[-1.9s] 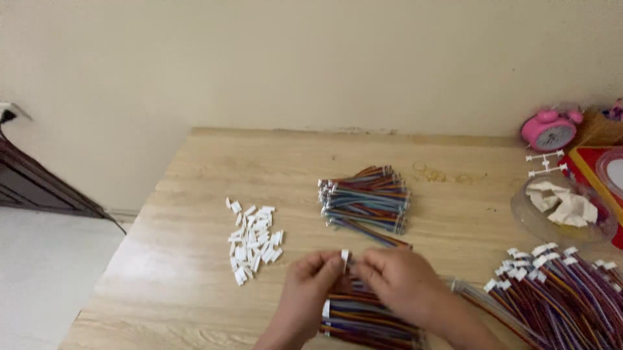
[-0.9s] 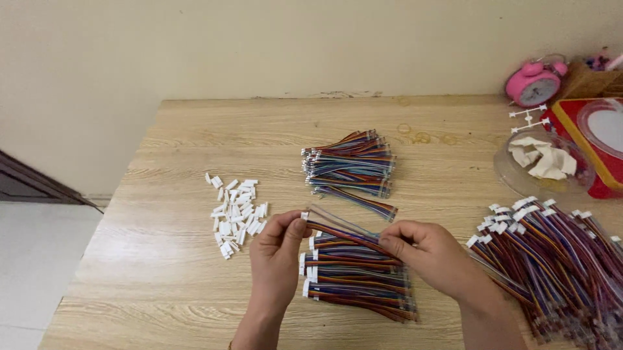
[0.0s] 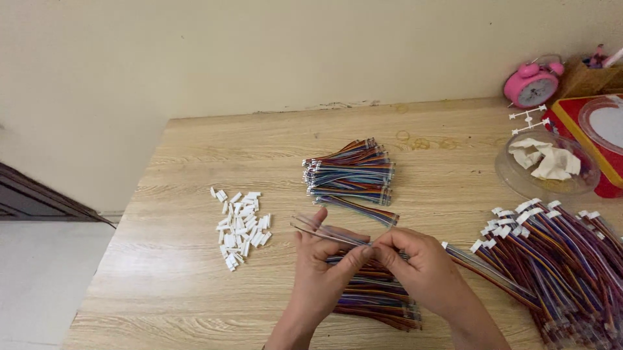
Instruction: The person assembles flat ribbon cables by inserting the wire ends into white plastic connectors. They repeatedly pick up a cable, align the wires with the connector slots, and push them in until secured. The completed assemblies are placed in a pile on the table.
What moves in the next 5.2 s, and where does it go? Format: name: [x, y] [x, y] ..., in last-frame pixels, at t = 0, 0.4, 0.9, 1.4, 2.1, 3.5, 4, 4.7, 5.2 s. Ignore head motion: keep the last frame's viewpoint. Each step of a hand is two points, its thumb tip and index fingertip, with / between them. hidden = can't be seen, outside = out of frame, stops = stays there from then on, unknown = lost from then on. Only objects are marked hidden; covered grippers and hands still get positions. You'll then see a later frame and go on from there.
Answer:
multicolored ribbon cable with white connector: [358, 243] [362, 245] [362, 243] [375, 250] [381, 251] [379, 254] [387, 255] [389, 257] [394, 257]
left hand: [368, 251]/[367, 248] [326, 232]/[330, 239] [339, 235]/[344, 236] [320, 230]/[341, 238] [342, 245]/[346, 243] [338, 240]/[342, 243] [338, 257]/[344, 256] [332, 252]/[342, 251] [340, 256]/[347, 253]
right hand: [375, 249]/[376, 255] [388, 249]/[388, 251] [353, 244]/[354, 232] [360, 247]/[364, 249] [363, 250]/[368, 250] [351, 251]/[354, 249] [364, 246]/[367, 246] [356, 256]/[363, 259] [361, 256]/[368, 258]

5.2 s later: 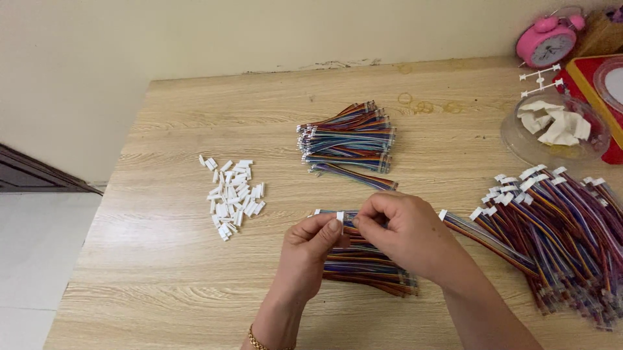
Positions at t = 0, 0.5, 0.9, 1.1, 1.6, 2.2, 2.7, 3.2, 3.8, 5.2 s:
multicolored ribbon cable with white connector: [391, 225] [397, 227] [402, 227] [401, 227] [394, 253] [388, 234] [356, 227] [355, 222] hidden hidden
multicolored ribbon cable: [355, 175] [355, 175] [355, 175] [355, 175] [355, 175] [355, 175] [353, 174] [364, 174] [324, 200] [341, 204]
left hand: [336, 224]/[343, 221] [342, 228]/[347, 218] [345, 228]/[351, 222] [343, 230]/[348, 223] [325, 259]/[331, 251] [329, 234]/[335, 231] [314, 231]/[311, 218] [328, 231]/[324, 215] [343, 206]/[348, 204] [294, 196]/[304, 195]
right hand: [358, 223]/[365, 226] [359, 226]/[366, 223] [358, 226]/[366, 223] [357, 228]/[368, 225] [347, 257]/[359, 256] [338, 234]/[345, 231] [369, 178]/[377, 175] [382, 182]/[386, 182] [376, 204]/[370, 187] [382, 216]/[382, 222]

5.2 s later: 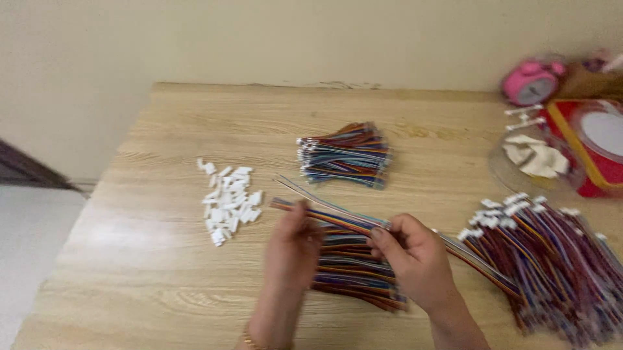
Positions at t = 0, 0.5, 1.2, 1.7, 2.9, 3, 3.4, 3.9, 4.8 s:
multicolored ribbon cable: [341, 219] [345, 231] [360, 237] [366, 236] [374, 242] stops
left hand: [294, 207]/[304, 206] [281, 212]/[285, 209] [328, 220]/[332, 220] [324, 218]/[336, 217] [332, 225]/[336, 227] stops
right hand: [379, 234]/[379, 239] [373, 229]/[383, 217] [340, 229]/[338, 218] [345, 231]/[348, 231] [348, 231]/[353, 231] [348, 230]/[352, 230] [351, 231]/[354, 229] [351, 232]/[353, 229] [351, 237]/[351, 231]

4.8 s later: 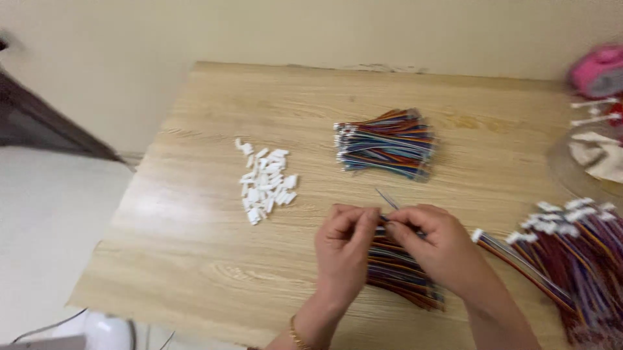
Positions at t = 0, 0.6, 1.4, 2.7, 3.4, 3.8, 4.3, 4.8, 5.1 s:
multicolored ribbon cable: [414, 231] [406, 229] [399, 232] [413, 236] stops
left hand: [373, 216]/[377, 215] [367, 215]/[371, 214] [360, 218]/[363, 221] [293, 202]/[292, 200] [367, 228]/[374, 221] [373, 229]/[379, 225] [368, 222]/[379, 228] stops
right hand: [392, 228]/[391, 222] [380, 222]/[380, 219] [375, 229]/[377, 223] [388, 223]/[384, 222] [392, 230]/[392, 238] [390, 234]/[393, 237] [388, 235]/[393, 238] [385, 235]/[391, 240] [387, 236]/[390, 242]

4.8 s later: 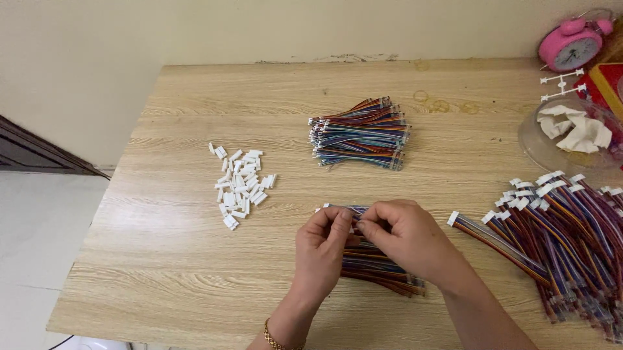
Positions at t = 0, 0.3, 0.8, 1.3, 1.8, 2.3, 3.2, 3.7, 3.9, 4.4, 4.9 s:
multicolored ribbon cable: [389, 227] [391, 226] [391, 226] [392, 226] [392, 226] [393, 225] [399, 224] [397, 226] [398, 227] [417, 231] [420, 231]
white plastic connector: [351, 230] [352, 228] [355, 229] [354, 229] [356, 228] [357, 227] [337, 210] [341, 215] [343, 216] [347, 219] [350, 218]
left hand: [345, 214]/[354, 219] [344, 214]/[354, 219] [341, 211]/[354, 220] [345, 212]/[357, 219] [346, 213]/[356, 215] [346, 213]/[354, 215] [331, 212]/[333, 194] [337, 217]/[347, 199] [339, 218]/[347, 200] [344, 224]/[353, 204] [344, 220]/[355, 204]
right hand: [360, 224]/[367, 229] [363, 225]/[366, 231] [365, 225]/[366, 230] [365, 223]/[364, 230] [365, 222]/[363, 227] [365, 222]/[366, 226] [368, 226]/[373, 231] [363, 230]/[370, 234] [363, 231]/[371, 234] [367, 230]/[378, 231] [370, 233]/[376, 235]

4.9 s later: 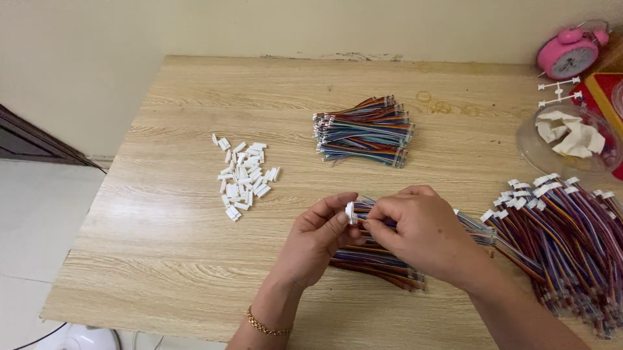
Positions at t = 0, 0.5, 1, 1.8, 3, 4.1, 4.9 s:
multicolored ribbon cable: [421, 226] [421, 226] [424, 226] [430, 230] stops
left hand: [344, 214]/[356, 198] [345, 214]/[353, 197] [352, 217]/[359, 196] [354, 219]/[360, 200] stops

